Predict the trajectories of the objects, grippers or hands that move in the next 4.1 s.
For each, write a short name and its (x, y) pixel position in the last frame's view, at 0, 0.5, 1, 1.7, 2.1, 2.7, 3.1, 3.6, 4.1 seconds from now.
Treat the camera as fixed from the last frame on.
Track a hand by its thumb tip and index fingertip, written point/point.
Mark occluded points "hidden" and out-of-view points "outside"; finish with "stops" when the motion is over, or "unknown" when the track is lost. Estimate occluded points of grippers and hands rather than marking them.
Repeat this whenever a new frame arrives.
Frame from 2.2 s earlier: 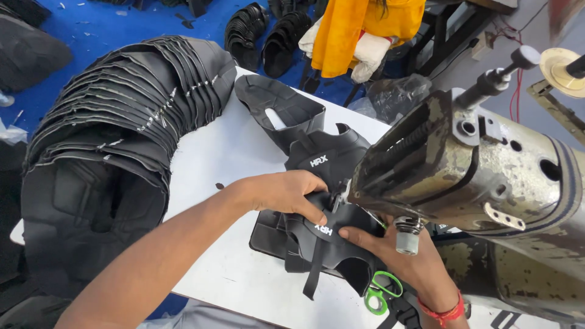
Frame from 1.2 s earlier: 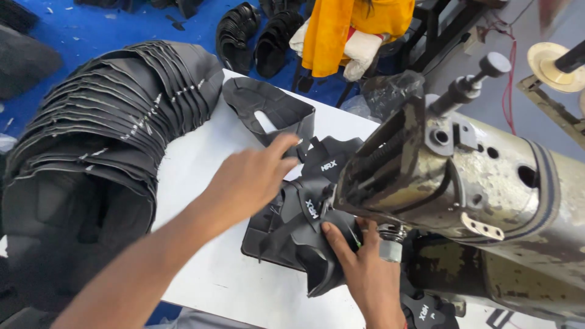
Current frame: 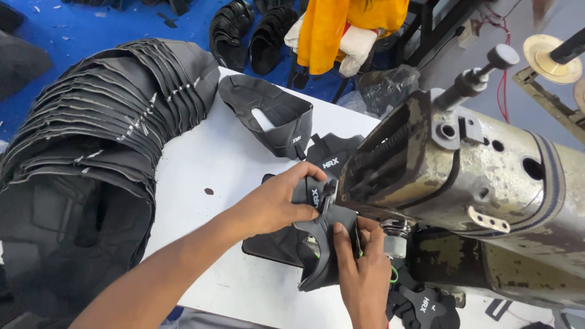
black HRX shoe upper: (322, 224) (318, 217) (317, 216) (313, 209) (312, 204) (312, 234) (316, 237) (293, 231) (288, 230)
black HRX shoe upper: (333, 157) (333, 157) (333, 157) (333, 157) (333, 157) (333, 157) (333, 157) (245, 173) (277, 152)
left hand: (316, 216)/(320, 184) (318, 209)/(312, 179) (312, 207)/(301, 178) (310, 207)/(289, 176) (302, 195)/(293, 169) (315, 227)/(320, 207) (269, 221)/(270, 220) (245, 210)/(225, 199) (243, 200)/(244, 201)
right hand: (340, 227)/(355, 226) (368, 228)/(352, 202) (351, 203)/(348, 195) (355, 203)/(355, 194) (359, 211)/(361, 201) (367, 218)/(376, 212) (366, 269)/(375, 255) (281, 226)/(302, 218) (275, 213)/(296, 215)

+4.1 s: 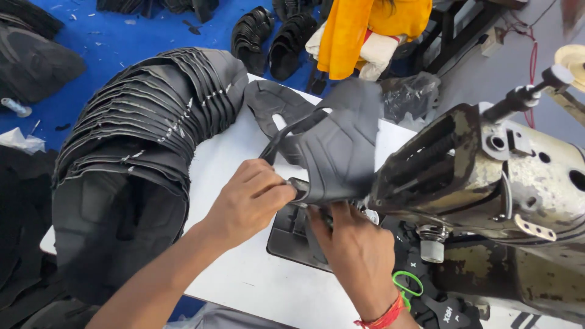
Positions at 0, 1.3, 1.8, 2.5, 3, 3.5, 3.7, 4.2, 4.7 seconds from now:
black HRX shoe upper: (324, 224) (351, 227) (348, 227) stops
black HRX shoe upper: (334, 146) (297, 118) stops
small green thread snips: hidden (409, 241) (401, 236) (398, 236) (401, 236) (415, 243) (415, 241) (408, 239) (405, 239)
left hand: (285, 193)/(290, 193) (345, 230)/(341, 213) (345, 223)/(335, 218) (342, 223)/(346, 214) (348, 228)/(346, 205) stops
right hand: (313, 207)/(333, 211) (384, 236)/(378, 229) (370, 230)/(370, 226) (365, 230)/(365, 227) (366, 231)/(368, 228) (383, 232)/(383, 224) (382, 232)/(382, 228) (369, 235)/(373, 233) (370, 232)/(372, 232)

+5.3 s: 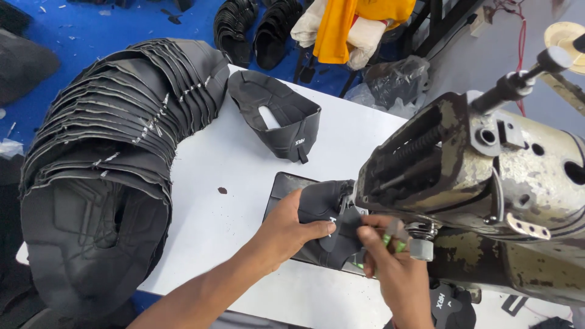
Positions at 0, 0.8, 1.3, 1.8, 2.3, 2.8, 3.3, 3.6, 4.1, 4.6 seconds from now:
black HRX shoe upper: (329, 222) (327, 219) (332, 210) (330, 214) (330, 216) (328, 208) (331, 202) (331, 202) (331, 196) (327, 190)
small green thread snips: (395, 236) (391, 237) (391, 228) (371, 264) (356, 270) (358, 259) (352, 274) (347, 275) hidden hidden
left hand: (333, 227)/(327, 200) (329, 226)/(326, 196) (335, 214)/(323, 191) (327, 226)/(318, 185) (329, 230)/(319, 185) (331, 221)/(321, 184) (330, 222)/(315, 173) (330, 221)/(314, 174) (334, 213)/(320, 166) (328, 207)/(322, 163)
right hand: (360, 233)/(362, 228) (355, 234)/(359, 218) (361, 218)/(365, 237) (348, 246)/(356, 222) (332, 257)/(352, 221) (336, 246)/(355, 214) (334, 257)/(350, 242) (332, 257)/(345, 241) (342, 244)/(352, 224) (345, 237)/(352, 212)

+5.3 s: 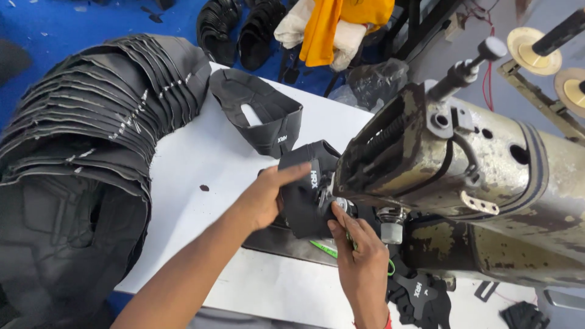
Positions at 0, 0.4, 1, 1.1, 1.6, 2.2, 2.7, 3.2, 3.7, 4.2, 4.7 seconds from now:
black HRX shoe upper: (311, 187) (295, 198) (296, 210) (297, 211) (297, 212) (304, 212) (306, 212) (304, 201) (308, 200) (306, 192) (305, 184)
left hand: (304, 168)/(311, 169) (289, 196)/(291, 196) (281, 213)/(286, 202) (281, 215)/(288, 205) (283, 228)/(303, 236) (314, 240)/(336, 257) (291, 215)/(277, 178) (306, 227)/(300, 173) (302, 204)/(330, 158) (313, 191)/(352, 161) (339, 172)/(353, 155)
right hand: (332, 225)/(336, 204) (342, 233)/(351, 214) (338, 247)/(331, 221) (337, 244)/(332, 220) (347, 238)/(334, 215) (340, 225)/(338, 206) (348, 222)/(340, 206) (350, 224)/(341, 205) (347, 225)/(342, 210) (347, 225)/(344, 212) (337, 252)/(337, 243)

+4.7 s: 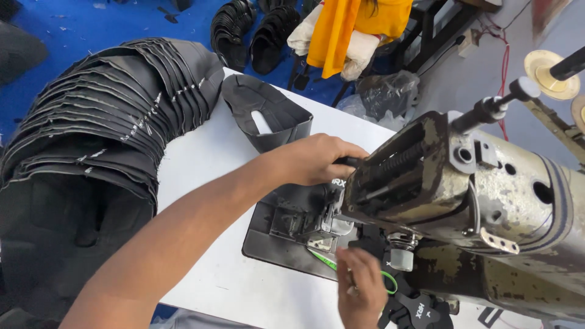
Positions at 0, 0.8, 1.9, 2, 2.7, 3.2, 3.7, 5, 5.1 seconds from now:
black shoe upper: hidden (80, 246) (80, 246) (80, 246) (24, 292) outside outside outside outside
black HRX heel patch with strap: hidden hidden hidden hidden (390, 293) (383, 304) hidden outside outside
small green thread snips: hidden (302, 312) hidden hidden (386, 304) (405, 323) hidden outside outside
left hand: (351, 178)/(366, 161) (330, 139)/(328, 147) (123, 196)/(131, 203) (110, 172)/(116, 179) (122, 290)/(106, 298) outside outside/(329, 312) outside outside/(321, 328)
right hand: (344, 258)/(345, 250) (294, 296)/(295, 288) (370, 222)/(378, 219) (377, 221)/(382, 219) (365, 293)/(370, 286) (383, 310)/(385, 304) unknown

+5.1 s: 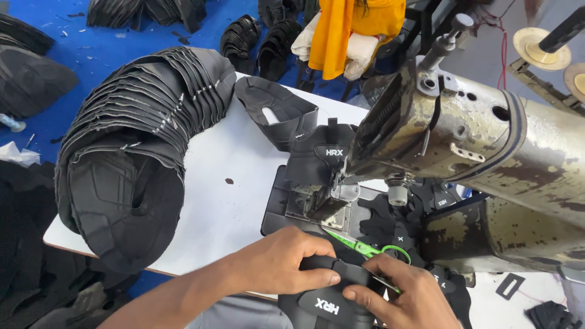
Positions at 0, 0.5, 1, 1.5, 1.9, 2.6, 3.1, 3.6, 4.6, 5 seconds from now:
black shoe upper: (324, 287) (328, 277) (327, 273) (320, 271) (320, 247) (314, 203) stops
black HRX heel patch with strap: (328, 305) (330, 289) (331, 285) (324, 282) (326, 257) (324, 213) (322, 209) stops
small green thread snips: (386, 283) (383, 265) (381, 263) (374, 259) (370, 231) hidden hidden hidden hidden hidden
left hand: (333, 282)/(329, 271) (334, 266)/(335, 254) (335, 261)/(331, 250) (325, 255)/(325, 246) (325, 231)/(323, 225) (323, 190)/(318, 193) (321, 187)/(317, 187) (321, 188)/(317, 187) (316, 200)/(315, 199) (316, 200)/(318, 197)
right hand: (350, 293)/(365, 273) (346, 279)/(367, 262) (344, 270)/(371, 254) (338, 272)/(364, 254) (338, 247)/(368, 228) (331, 207)/(355, 181) (329, 203)/(348, 177) (342, 202)/(334, 184) (340, 210)/(348, 181) (338, 208)/(346, 181)

